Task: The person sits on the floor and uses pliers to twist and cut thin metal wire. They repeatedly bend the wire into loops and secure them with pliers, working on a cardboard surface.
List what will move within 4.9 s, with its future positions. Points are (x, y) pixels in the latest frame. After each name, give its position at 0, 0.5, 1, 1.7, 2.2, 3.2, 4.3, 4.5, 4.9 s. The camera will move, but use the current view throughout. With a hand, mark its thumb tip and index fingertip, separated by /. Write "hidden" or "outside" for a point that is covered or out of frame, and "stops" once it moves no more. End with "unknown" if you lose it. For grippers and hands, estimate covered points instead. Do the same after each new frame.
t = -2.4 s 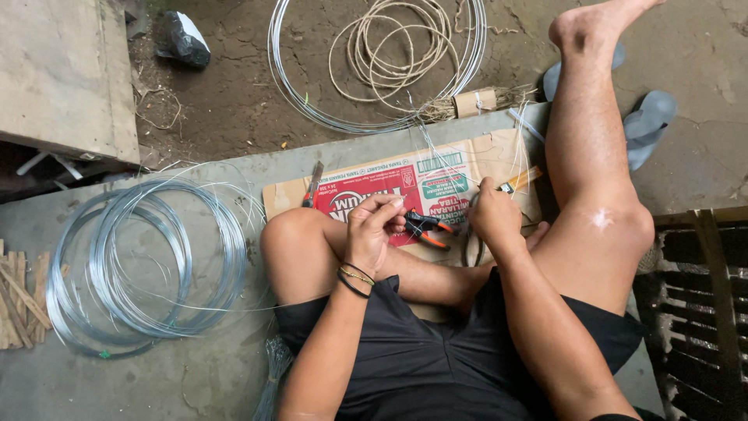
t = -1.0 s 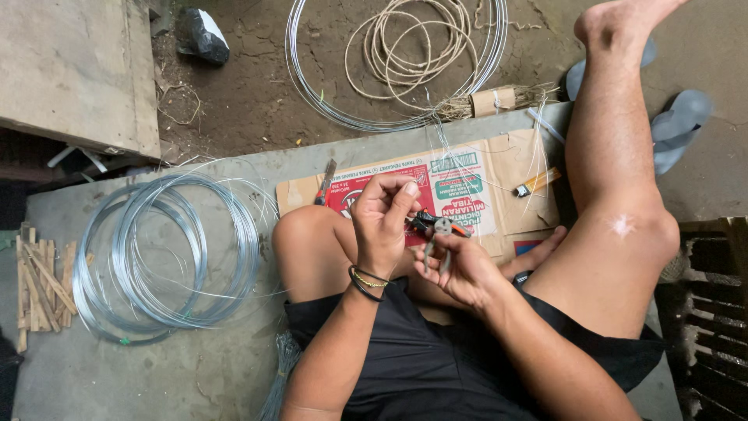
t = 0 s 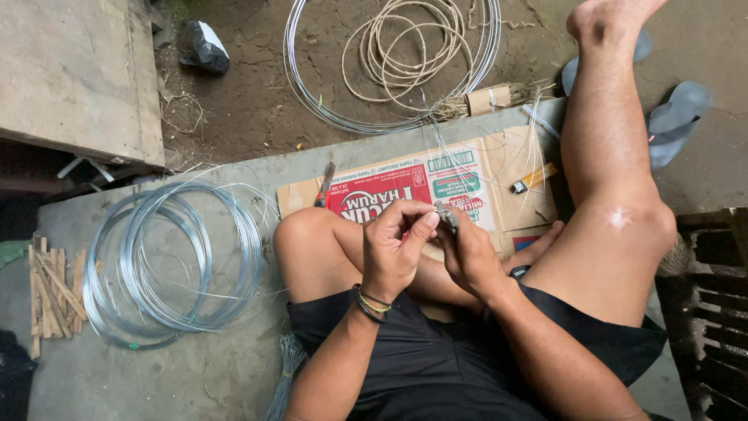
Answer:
gray metal pliers: (449, 226) (454, 227) (457, 226) (444, 228) (448, 229) (446, 231) (446, 211) stops
thin looped wire piece: (439, 213) (443, 215) (445, 213) (436, 207) (438, 208) (434, 212) (434, 187) stops
long thin wire strand: (259, 294) (261, 293) (259, 297) (259, 304) (259, 305) (259, 303) (290, 265) (296, 259) (301, 258)
left hand: (434, 217)/(433, 212) (438, 220)/(435, 217) (439, 218)/(434, 213) (428, 212)/(426, 208) (434, 214)/(428, 207) (423, 223)/(428, 238) (427, 187)/(422, 196) stops
right hand: (440, 231)/(445, 210) (446, 230)/(450, 213) (447, 228)/(454, 214) (432, 238)/(439, 224) (439, 235)/(447, 229) (448, 239)/(445, 219) (437, 221)/(444, 207) stops

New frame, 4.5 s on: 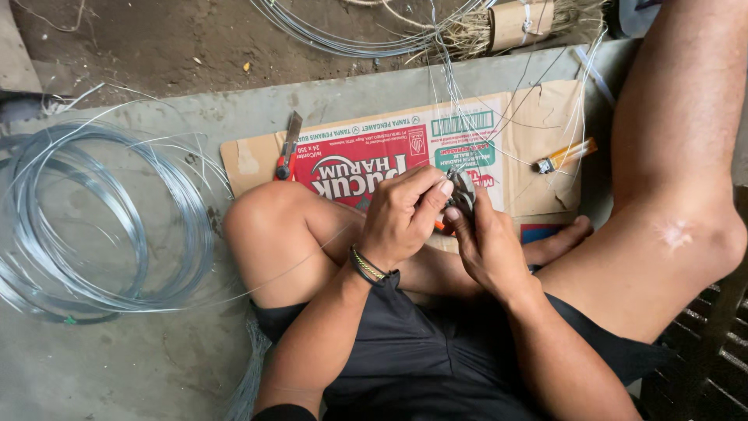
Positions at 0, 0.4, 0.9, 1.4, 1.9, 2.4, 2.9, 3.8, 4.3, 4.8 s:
gray metal pliers: (463, 196) (463, 200) (465, 202) (457, 206) (455, 200) (452, 201) (450, 203) (445, 212) (447, 207) (445, 205)
thin looped wire piece: (456, 170) (459, 171) (459, 173) (449, 176) (450, 172) (450, 174) (443, 181) (435, 189) (435, 184) (431, 181)
long thin wire strand: (269, 281) (275, 280) (274, 277) (273, 284) (271, 294) (270, 294) (257, 313) (245, 316) (252, 316) (259, 309)
left hand: (445, 182)/(442, 188) (445, 185)/(442, 184) (442, 193)/(444, 190) (443, 193)/(438, 196) (421, 178)/(429, 197) (427, 182)/(436, 202) (420, 185)/(428, 205) (418, 198)/(422, 219) (419, 192)/(427, 211) (422, 200)/(422, 201)
right hand: (448, 211)/(461, 198) (449, 215)/(460, 191) (459, 218)/(468, 199) (449, 218)/(465, 210) (448, 215)/(458, 188) (445, 214)/(459, 205) (450, 217)/(455, 190) (443, 229)/(450, 205) (440, 221)/(451, 211) (444, 221)/(456, 211)

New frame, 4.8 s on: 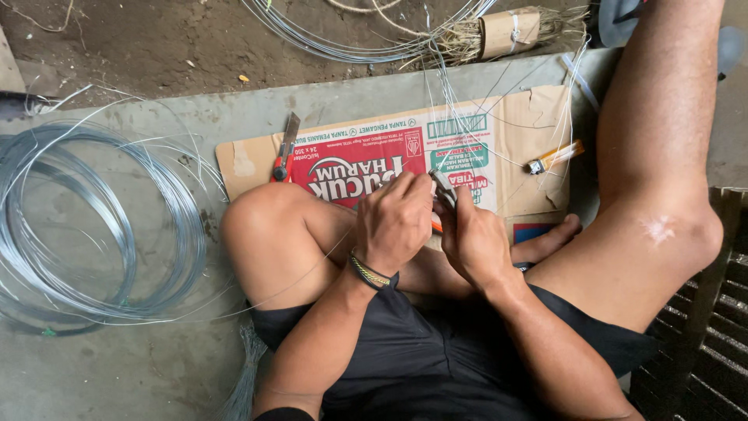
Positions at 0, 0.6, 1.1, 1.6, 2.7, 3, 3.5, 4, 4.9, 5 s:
gray metal pliers: (444, 194) (441, 191) (437, 190) (437, 186) (432, 183) (427, 185) (432, 180) (454, 189) stops
thin looped wire piece: (432, 171) (428, 172) (424, 172) (423, 166) (425, 161) (416, 162) (404, 168) (458, 280) (587, 318) (598, 301)
long thin wire strand: (263, 302) (256, 299) (252, 284) (249, 273) (252, 265) (255, 264) (226, 297) outside (263, 378) (263, 370)
left hand: (426, 189)/(426, 190) (412, 176)/(431, 201) (418, 182)/(416, 191) (421, 182)/(411, 190) (410, 172)/(415, 189) (405, 167)/(410, 185) (390, 180)/(392, 199) (483, 347)/(449, 287) (544, 328)/(555, 321) (557, 319)/(560, 309)
right hand: (444, 211)/(455, 200) (442, 205)/(452, 196) (436, 205)/(447, 200) (433, 201)/(446, 194) (433, 200)/(439, 182) (429, 197)/(442, 189) (437, 192)/(445, 175) (466, 280)/(460, 269) (642, 325)/(629, 311) (693, 296)/(671, 284)

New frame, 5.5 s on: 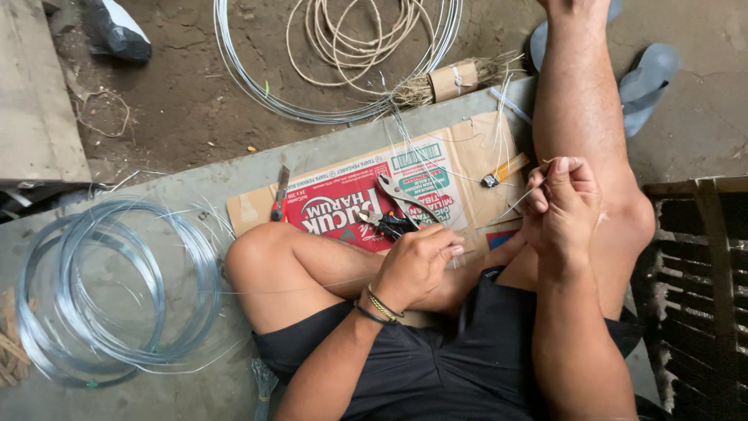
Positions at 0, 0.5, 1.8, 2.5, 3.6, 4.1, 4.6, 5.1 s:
orange and black wire cutters: (392, 227) (392, 227) (392, 227) (399, 221) (406, 228) (408, 229) (412, 231) (402, 230)
thin looped wire piece: (503, 214) (487, 210) (333, 139) (385, 138) (413, 138) (413, 137) (414, 139) (403, 135)
long thin wire strand: (269, 292) (274, 291) (236, 311) (251, 279) (259, 280) stops
left hand: (457, 249)/(459, 242) (421, 253)/(419, 250) (343, 214)/(349, 219) (377, 179)/(382, 181) (401, 191)/(404, 194) (401, 192)/(404, 197) (402, 194)/(404, 197) (391, 193)/(394, 197)
right hand: (564, 161)/(556, 169) (563, 148)/(553, 161) (458, 192)/(461, 182) (404, 234)/(411, 215) (404, 242)/(405, 212) (403, 241)/(404, 212) (406, 245)/(410, 216) (383, 248)/(402, 228)

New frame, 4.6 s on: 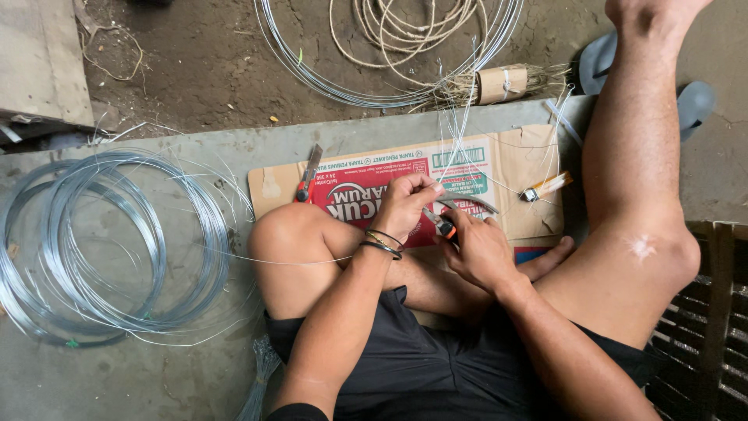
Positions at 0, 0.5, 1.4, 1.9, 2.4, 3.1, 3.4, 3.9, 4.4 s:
orange and black wire cutters: (445, 227) (432, 224) (427, 222) (438, 226) stops
thin looped wire piece: (462, 131) (451, 124) (417, 98) (630, 105) (510, 129) (523, 130) (521, 129) (516, 128) (535, 124)
long thin wire strand: (280, 263) (281, 263) (273, 262) hidden hidden (179, 232) (197, 245) (178, 277) (201, 276)
left hand: (440, 187)/(441, 191) (428, 184)/(430, 190) (409, 173)/(415, 176) (457, 205)/(460, 191) (423, 191)/(424, 178) (233, 226)/(174, 215) (231, 262)/(198, 226) (206, 287)/(201, 277) (252, 276)/(261, 255)
right hand: (440, 241)/(447, 212) (413, 241)/(434, 223) (444, 220)/(448, 205) (533, 179)/(527, 171) (526, 179)/(540, 184) (503, 186)/(505, 186) (499, 184)/(499, 185) (493, 186)/(493, 186) (492, 187)/(490, 189)

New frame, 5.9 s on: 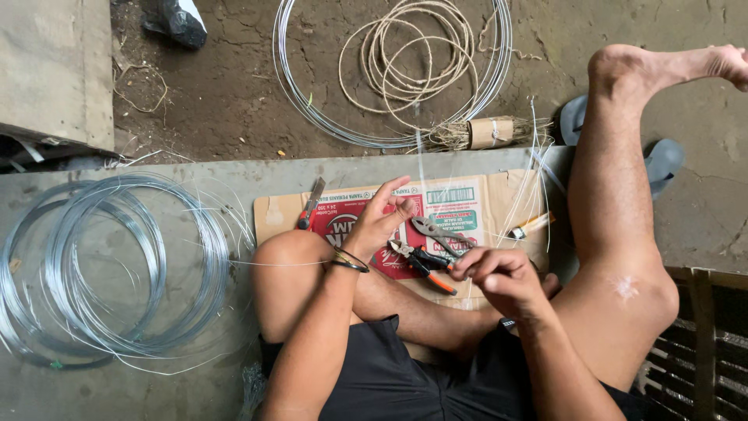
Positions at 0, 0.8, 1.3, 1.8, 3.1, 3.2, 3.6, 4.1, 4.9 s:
thin looped wire piece: (423, 187) (442, 322) (473, 324) (444, 255) (495, 225) (494, 223) (496, 244) (481, 250) (456, 298)
long thin wire strand: (280, 264) (293, 282) (298, 287) (348, 260) (333, 272) (332, 272) (333, 274) (318, 292) (300, 291)
left hand: (412, 204)/(407, 178) (447, 239)/(455, 254) (435, 234)/(445, 208) (260, 206)/(262, 179) (476, 241)/(482, 217) (477, 246)/(485, 221) (486, 253)/(493, 234) (473, 260)/(468, 247) (443, 234)/(435, 234)
right hand: (488, 281)/(479, 283) (461, 242)/(446, 233) (446, 249)/(437, 242) (516, 220)/(506, 226) (507, 246)/(509, 237) (506, 245)/(507, 237) (507, 250)/(514, 241) (472, 283)/(490, 251) (451, 243)/(450, 234)

